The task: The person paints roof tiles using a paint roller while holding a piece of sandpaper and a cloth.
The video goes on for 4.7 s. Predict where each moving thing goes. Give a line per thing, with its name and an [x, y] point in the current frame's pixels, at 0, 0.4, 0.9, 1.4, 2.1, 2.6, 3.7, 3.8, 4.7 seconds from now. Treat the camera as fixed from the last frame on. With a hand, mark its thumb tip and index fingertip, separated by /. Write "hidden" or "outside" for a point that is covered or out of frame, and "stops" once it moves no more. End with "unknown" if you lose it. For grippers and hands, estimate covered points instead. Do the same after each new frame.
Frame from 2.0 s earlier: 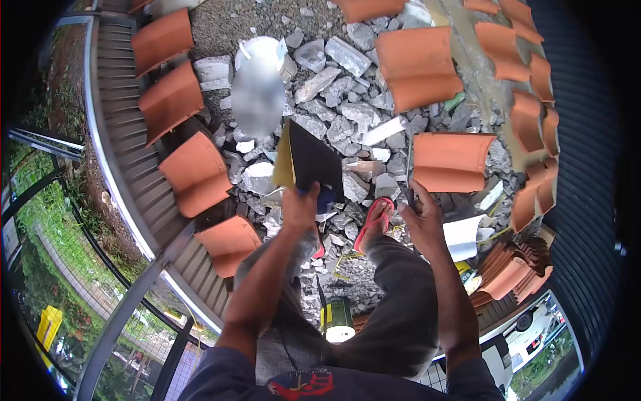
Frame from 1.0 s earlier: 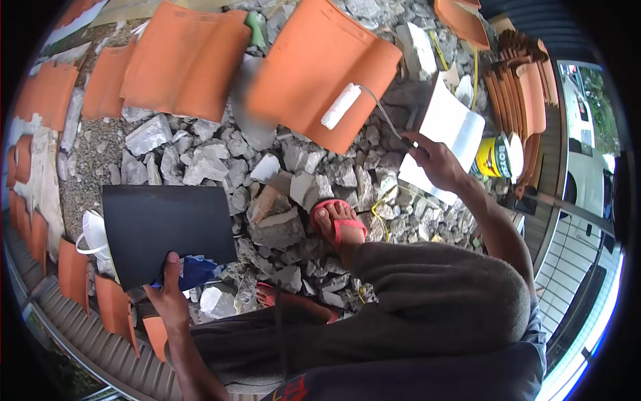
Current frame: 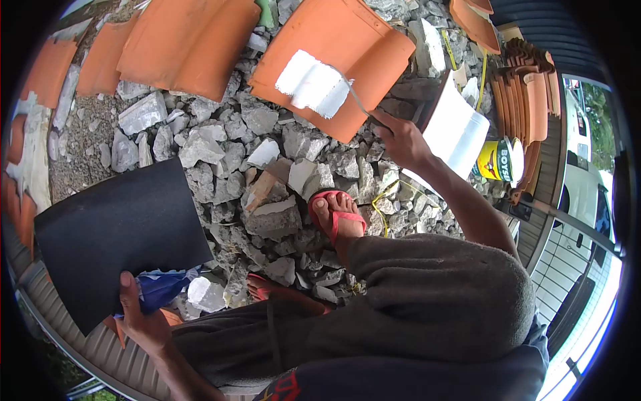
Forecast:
small paint roller: [346, 82] [338, 77] [312, 67] [296, 71] [293, 72] [320, 87] [352, 112] [340, 103] [393, 135]
folded black sandpaper with blue cloth: [125, 241] [113, 236] [103, 239] [99, 239] [98, 237] [110, 210] [118, 211] [119, 209] [131, 199]
left hand: [131, 283]/[116, 267] [110, 286]/[112, 270] [97, 287]/[100, 268] [92, 286]/[97, 268] [94, 290]/[97, 272] [95, 259]/[105, 242] [100, 266]/[106, 243] [101, 265]/[108, 243] [106, 243]/[121, 225]
right hand: [382, 131]/[374, 113] [378, 130]/[367, 108] [349, 124]/[342, 107] [348, 131]/[337, 112] [364, 101]/[347, 85] [352, 144]/[344, 125] [385, 166]/[378, 147] [373, 158]/[366, 139] [419, 183]/[414, 169]

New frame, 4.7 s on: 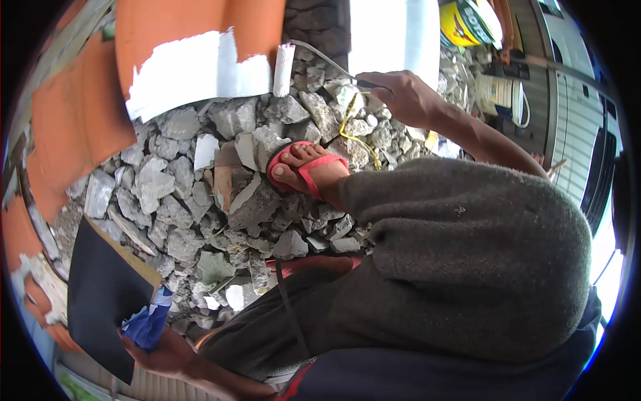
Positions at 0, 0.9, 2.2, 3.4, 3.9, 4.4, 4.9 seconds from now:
small paint roller: [312, 52] [315, 52] [332, 48] [310, 53] [313, 56] outside outside
folded black sandpaper with blue cloth: [114, 296] [116, 304] hidden outside hidden hidden hidden
terracotta roof tile: [200, 40] [200, 40] [200, 40] [201, 24] stops
right hand: [375, 89]/[362, 75] [360, 88]/[347, 74] [378, 80]/[375, 78] [358, 89]/[348, 83] [354, 95]/[345, 85] outside outside

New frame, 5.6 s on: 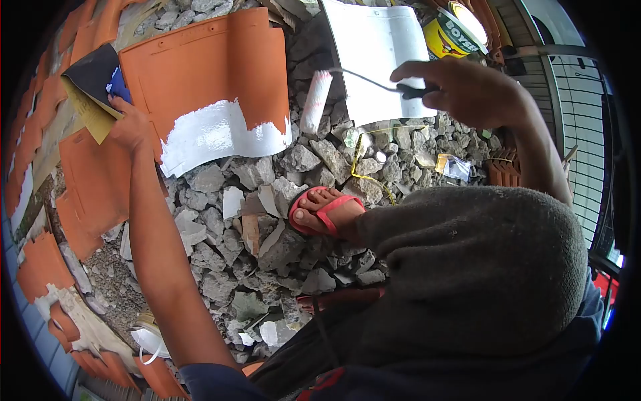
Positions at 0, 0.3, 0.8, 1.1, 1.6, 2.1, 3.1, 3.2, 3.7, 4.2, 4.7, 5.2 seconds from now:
small paint roller: [353, 74] [327, 94] [315, 100] [318, 98] [287, 88] [228, 85] [216, 76] [198, 85] [175, 92] [181, 91] [172, 93] [188, 98]
folded black sandpaper with blue cloth: [96, 88] [96, 92] [96, 95] [95, 96] [77, 118] [171, 327] [306, 323] [311, 320] [322, 320] stops
left hand: [114, 93]/[116, 93] [114, 96]/[116, 99] [115, 99]/[115, 102] [116, 101]/[117, 105] [82, 113]/[89, 126] [188, 345]/[175, 336] [319, 348]/[290, 323] [319, 347]/[293, 321] [322, 344]/[302, 321] [316, 344]/[299, 320] stops
right hand: [425, 96]/[400, 74] [381, 126]/[366, 119] [370, 130]/[360, 125] [378, 122]/[358, 111] [371, 118]/[347, 103] [296, 87]/[275, 81] [288, 71]/[266, 66] [270, 81]/[247, 76] [248, 94]/[226, 88] [252, 97]/[235, 90] [246, 100]/[227, 93] [256, 107]/[239, 102]

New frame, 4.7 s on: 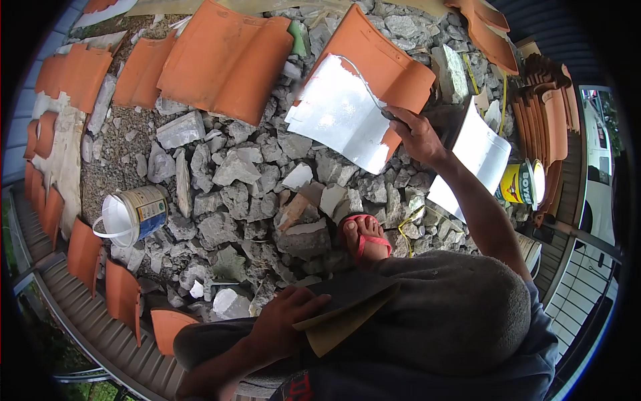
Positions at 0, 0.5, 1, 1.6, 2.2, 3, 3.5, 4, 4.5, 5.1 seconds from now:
small paint roller: [356, 70] [357, 83] [348, 82] [354, 92] [404, 116] [341, 94] [300, 89] [332, 45] [404, 64] [390, 47]
folded black sandpaper with blue cloth: [345, 309] [343, 307] [347, 311] [348, 312] [340, 318] [338, 306] [345, 310] [336, 307] [326, 306] [322, 302]
left hand: [319, 329]/[330, 299] [318, 328]/[327, 297] [321, 332]/[328, 300] [317, 333]/[323, 302] [308, 341]/[314, 308] [307, 329]/[312, 294] [307, 332]/[314, 298] [306, 331]/[313, 296] [303, 330]/[313, 293] [299, 329]/[309, 294]
right hand: [396, 125]/[390, 109] [394, 134]/[386, 121] [389, 137]/[382, 123] [393, 138]/[385, 125] [443, 162]/[439, 147] [385, 143]/[376, 130] [353, 65]/[338, 63] [383, 23]/[371, 23] [424, 131]/[417, 114] [427, 88]/[422, 76]

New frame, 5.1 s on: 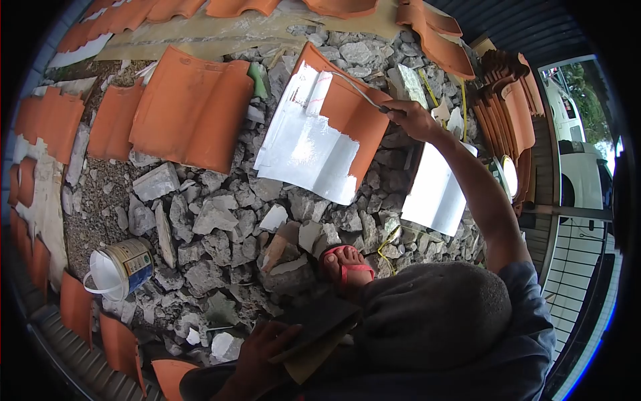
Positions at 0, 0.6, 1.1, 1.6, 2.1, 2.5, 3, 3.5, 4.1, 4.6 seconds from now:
small paint roller: [346, 80] [331, 76] [343, 91] [367, 105] [373, 112] [381, 115] [359, 109] [391, 166] [394, 155] [411, 125]
left hand: [298, 362]/[300, 329] [302, 355]/[306, 328] [304, 356]/[310, 324] [307, 356]/[309, 323] [306, 355]/[308, 325] [306, 364]/[306, 331] [299, 350]/[299, 326] [304, 351]/[304, 324] [303, 350]/[305, 326] [308, 352]/[313, 328]
right hand: [386, 114]/[379, 103] [374, 116]/[369, 104] [382, 125]/[376, 114] [409, 136]/[402, 124] [411, 143]/[408, 132] [423, 146]/[418, 136] [396, 141]/[390, 130] [392, 223]/[388, 214] [384, 208]/[383, 199] [402, 166]/[398, 167]

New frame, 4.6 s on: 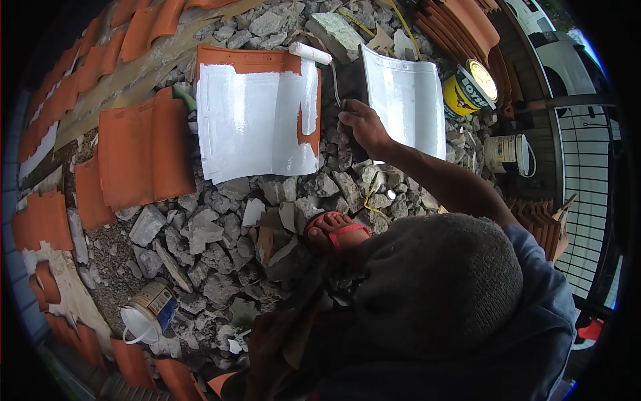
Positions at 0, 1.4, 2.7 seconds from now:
small paint roller: [333, 68] [339, 125] [348, 143]
right hand: [341, 114]/[339, 116] [353, 170]/[351, 169] [390, 179]/[376, 172]

